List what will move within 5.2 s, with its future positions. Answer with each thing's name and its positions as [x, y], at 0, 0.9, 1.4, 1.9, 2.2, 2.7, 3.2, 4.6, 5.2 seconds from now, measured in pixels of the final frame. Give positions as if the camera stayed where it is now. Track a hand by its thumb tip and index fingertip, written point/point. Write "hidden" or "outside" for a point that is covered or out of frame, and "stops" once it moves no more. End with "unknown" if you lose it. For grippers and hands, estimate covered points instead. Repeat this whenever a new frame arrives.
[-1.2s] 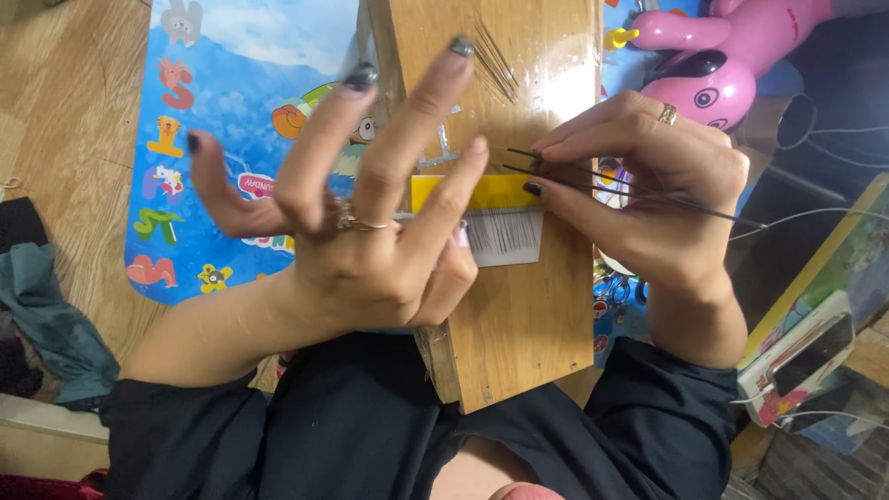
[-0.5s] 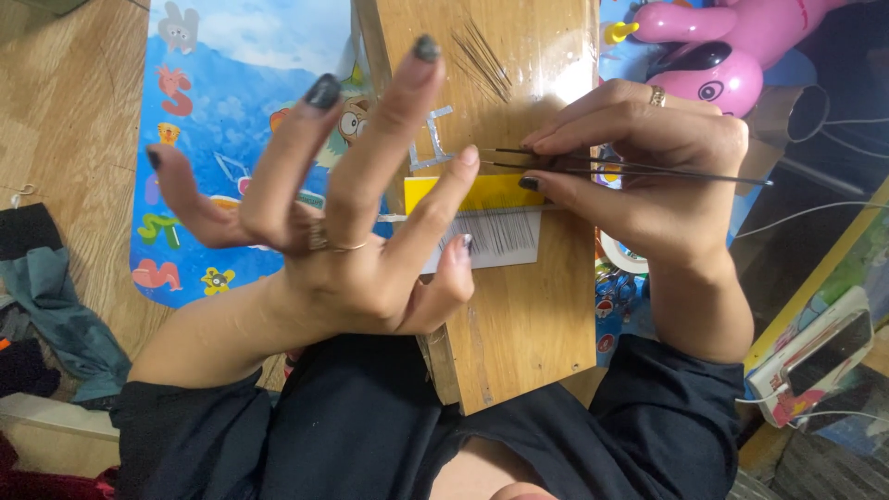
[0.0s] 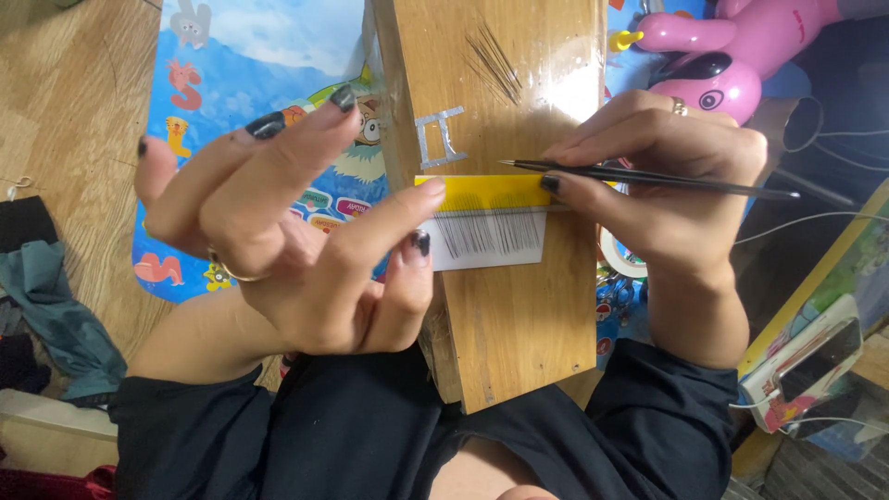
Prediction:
black tweezers: [649, 179] [661, 287] [653, 301] [655, 303] [655, 300] [654, 302] [651, 302] [652, 304] [685, 132]
left hand: [395, 248]/[436, 202] [529, 235]/[495, 205] [531, 228]/[503, 198] [528, 232]/[510, 201] [526, 234]/[512, 204] [521, 216]/[526, 206] [525, 218]/[528, 205] [526, 203]/[529, 208] [550, 240]/[535, 195]
right hand: [546, 174]/[569, 156] [591, 263]/[616, 251] [580, 278]/[604, 262] [583, 281]/[607, 266] [579, 277]/[605, 263] [577, 276]/[603, 263] [578, 277]/[603, 261] [575, 278]/[603, 264] [615, 100]/[636, 89]

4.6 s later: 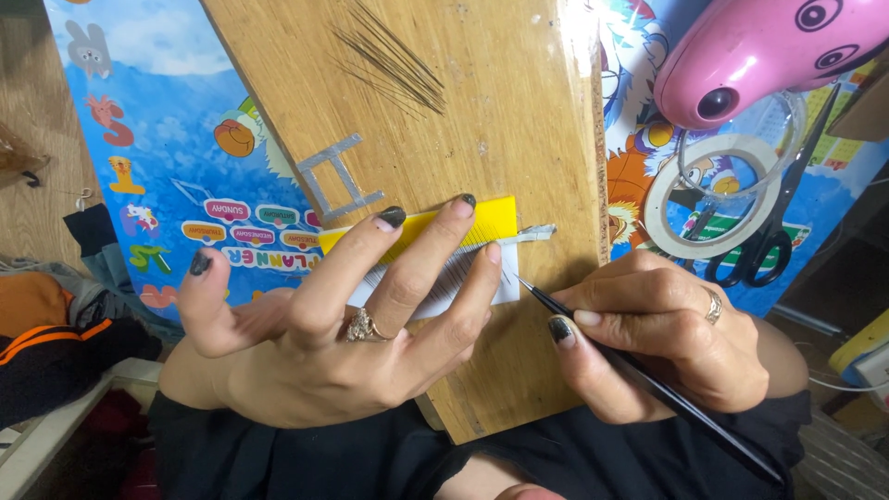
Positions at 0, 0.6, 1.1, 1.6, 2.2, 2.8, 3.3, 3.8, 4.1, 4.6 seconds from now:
black tweezers: [650, 381] [698, 156] [645, 171] [660, 161] [657, 180] [634, 186] [694, 348] [697, 343] [712, 337] [717, 339]
left hand: [475, 254]/[479, 261] [512, 295]/[456, 276] [328, 426]/[247, 473] [335, 363]/[267, 413] [249, 359]/[157, 431] [257, 338]/[157, 407] [508, 301]/[427, 258] [512, 310]/[449, 279] [522, 303]/[474, 263] [524, 295]/[511, 258]
right hand: [555, 332]/[587, 321] [579, 115]/[614, 90] [522, 115]/[544, 106] [538, 106]/[551, 109] [513, 168]/[535, 164] [500, 174]/[522, 170] [595, 293]/[623, 299] [586, 321]/[609, 309] [600, 320]/[622, 303] [602, 319]/[624, 303]

